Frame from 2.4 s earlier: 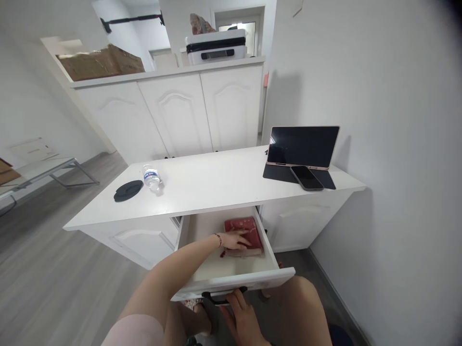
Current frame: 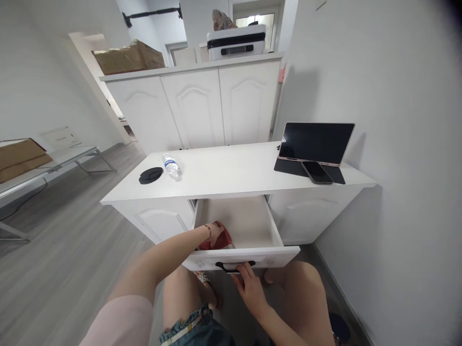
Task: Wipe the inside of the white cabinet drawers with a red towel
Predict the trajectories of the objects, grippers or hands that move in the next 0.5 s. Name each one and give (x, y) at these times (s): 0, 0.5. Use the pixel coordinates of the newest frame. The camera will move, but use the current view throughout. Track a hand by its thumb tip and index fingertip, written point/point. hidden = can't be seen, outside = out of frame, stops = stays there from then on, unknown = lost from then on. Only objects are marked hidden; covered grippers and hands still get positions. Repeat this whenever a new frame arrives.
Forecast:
red towel with white lettering: (217, 238) (245, 237)
left hand: (210, 253)/(223, 230) (236, 249)/(252, 236)

